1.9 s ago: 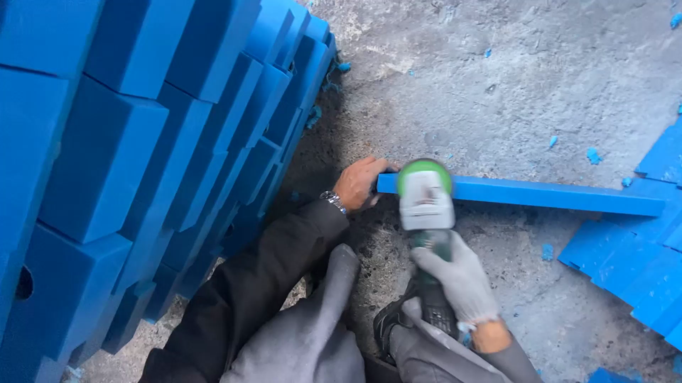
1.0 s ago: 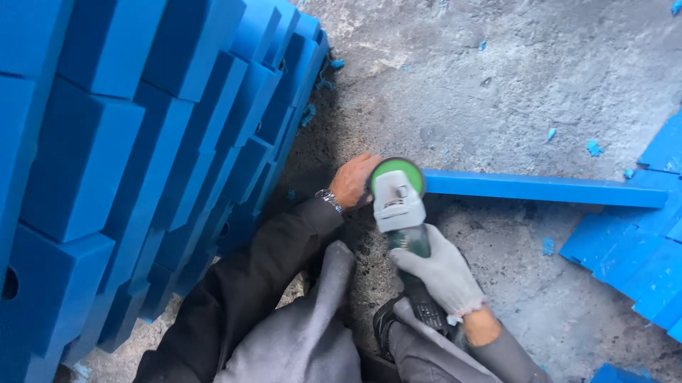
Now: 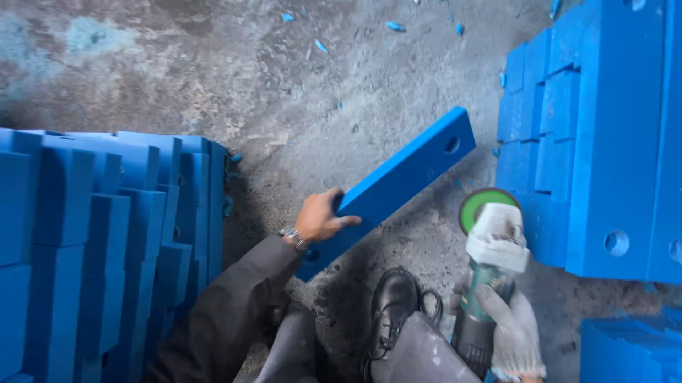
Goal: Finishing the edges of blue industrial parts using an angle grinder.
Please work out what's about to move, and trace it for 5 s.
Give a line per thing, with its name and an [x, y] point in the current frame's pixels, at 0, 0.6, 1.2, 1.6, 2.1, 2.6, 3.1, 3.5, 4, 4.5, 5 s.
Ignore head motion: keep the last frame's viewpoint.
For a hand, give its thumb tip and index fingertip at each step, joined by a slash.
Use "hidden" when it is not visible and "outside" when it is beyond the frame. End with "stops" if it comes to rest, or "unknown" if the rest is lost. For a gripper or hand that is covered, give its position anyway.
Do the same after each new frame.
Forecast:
angle grinder with green disc: [490, 271] [508, 260] [534, 302] [455, 269] [440, 277] [516, 264] [496, 268] [489, 265] [483, 262] stops
blue plastic plate with two holes: [386, 191] [358, 20] [375, 122] [355, 125] [347, 124] [339, 149] [346, 192] [314, 189] [317, 182] [329, 182] [322, 177]
left hand: [360, 220]/[343, 204] [366, 30]/outside [365, 145]/[364, 120] [384, 173]/[381, 145] [387, 175]/[375, 149] [328, 184]/[298, 146] [338, 223]/[337, 224] [306, 209]/[341, 230] [322, 218]/[325, 204] [340, 219]/[334, 217] [314, 194]/[336, 182]
right hand: [483, 295]/[474, 275] [497, 289]/[488, 257] [511, 372]/[574, 202] [447, 336]/[432, 260] [434, 342]/[421, 275] [514, 287]/[496, 246] [489, 286]/[481, 253] [484, 284]/[474, 252] [480, 282]/[471, 253] [476, 283]/[464, 260] [480, 283]/[471, 259]

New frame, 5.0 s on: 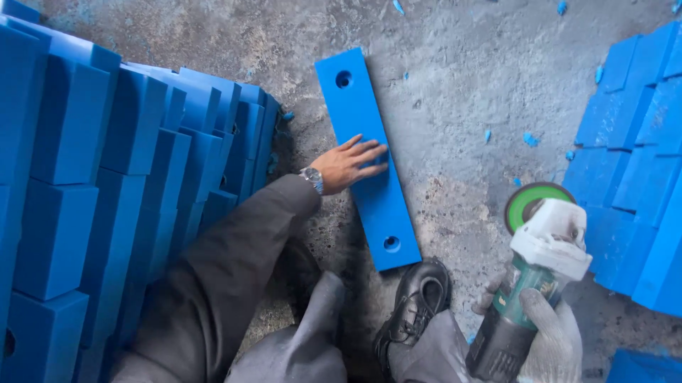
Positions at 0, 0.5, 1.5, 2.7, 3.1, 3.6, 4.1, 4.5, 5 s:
angle grinder with green disc: [534, 279] [526, 285] [554, 291] [488, 258] [445, 255] [514, 267] [508, 271] [474, 255] [385, 244]
blue plastic plate with two holes: [368, 160] [379, 159] [404, 159] [396, 199] [392, 202] [395, 199] [405, 204] [435, 205] [439, 206]
left hand: [356, 176]/[382, 167] [358, 180]/[404, 170] [400, 169]/[414, 163] [343, 200]/[346, 181] [339, 200]/[342, 183] [344, 193]/[348, 179] [289, 196]/[294, 180] [312, 221]/[327, 195] [318, 217]/[328, 194]
right hand: [529, 299]/[519, 273] [520, 304]/[509, 277] [545, 313]/[531, 287] [464, 264]/[469, 257] [426, 271]/[436, 260] [501, 278]/[497, 264] [497, 285]/[490, 270] [466, 269]/[461, 254] [375, 268]/[380, 251]

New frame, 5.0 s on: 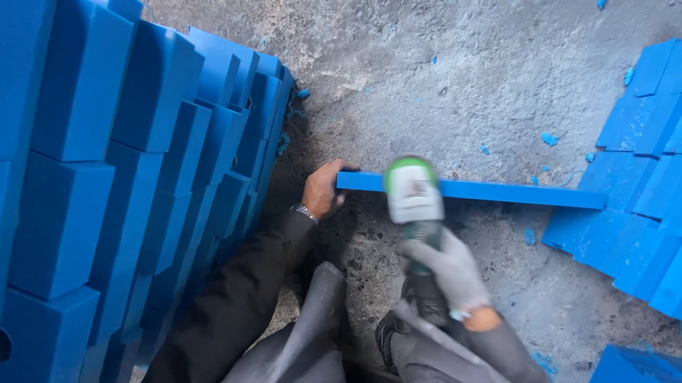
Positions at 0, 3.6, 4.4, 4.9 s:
angle grinder with green disc: [419, 226] hidden outside outside

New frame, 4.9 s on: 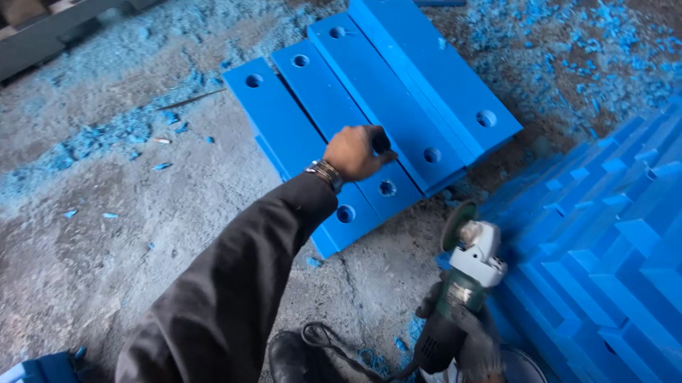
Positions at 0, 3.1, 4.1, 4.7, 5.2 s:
angle grinder with green disc: [464, 287] hidden [324, 298] [309, 304] [316, 295]
blue plastic plate with two holes: [437, 55] [134, 287] [152, 318] [164, 317] [161, 314]
left hand: [391, 159]/[385, 143] [160, 355]/[152, 319] [184, 374]/[166, 349] [182, 336]/[190, 321] [181, 310]/[180, 311]

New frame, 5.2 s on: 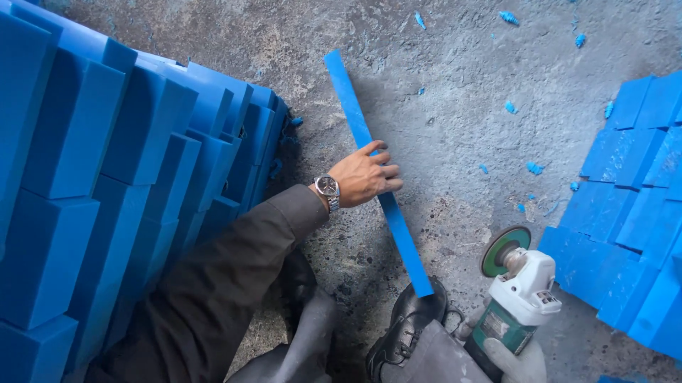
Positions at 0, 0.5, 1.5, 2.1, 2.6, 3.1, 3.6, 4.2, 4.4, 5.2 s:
angle grinder with green disc: [514, 311] [510, 311] [548, 326] [478, 296] [482, 304] [470, 299] [479, 293] [504, 309] [511, 314] [436, 275]
blue plastic plate with two holes: [378, 176] [390, 177] [392, 231] [389, 231] [387, 230] [390, 231] [397, 233] [407, 236] [465, 249] [458, 239]
left hand: [387, 184]/[385, 184] [388, 191]/[393, 193] [365, 229]/[377, 217] [361, 228]/[374, 217] [361, 227]/[375, 217] [362, 228]/[372, 216] [326, 215]/[329, 208] [303, 218]/[316, 207] [342, 221]/[357, 210] [335, 223]/[347, 201]
right hand: [485, 349]/[490, 305] [485, 348]/[490, 308] [514, 339]/[536, 331] [458, 330]/[488, 309] [459, 336]/[486, 320] [448, 334]/[478, 306] [451, 325]/[477, 310] [480, 343]/[499, 322] [491, 345]/[497, 317] [423, 323]/[444, 289]

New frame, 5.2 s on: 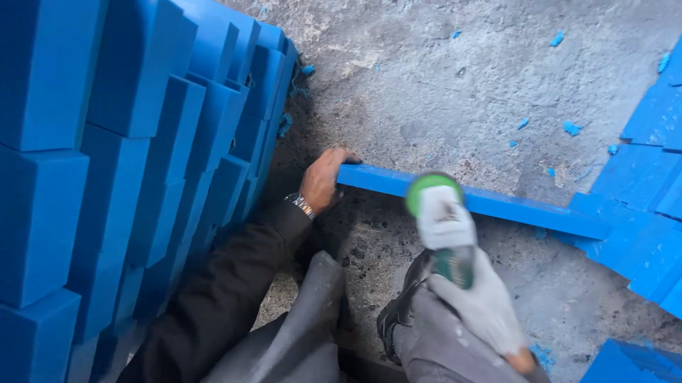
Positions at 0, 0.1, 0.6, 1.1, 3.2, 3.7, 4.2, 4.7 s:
angle grinder with green disc: [448, 239] [491, 257] [483, 253] [389, 222] [634, 328] [555, 301] [573, 311] [592, 318]
blue plastic plate with two holes: [472, 203] [472, 203] [472, 203] [472, 208] [589, 97] [578, 95] [583, 98] [580, 87]
left hand: [341, 185]/[356, 161] [343, 184]/[356, 162] [341, 183]/[354, 162] [348, 180]/[354, 160] [525, 165]/[594, 137] [524, 171]/[594, 143] [525, 173]/[593, 146] [527, 163]/[587, 133]
right hand: [434, 286]/[454, 254] [462, 293]/[489, 271] [465, 294]/[486, 263] [382, 266]/[407, 218] [569, 367]/[615, 299] [512, 349]/[570, 291] [526, 352]/[599, 297] [533, 357]/[613, 291]

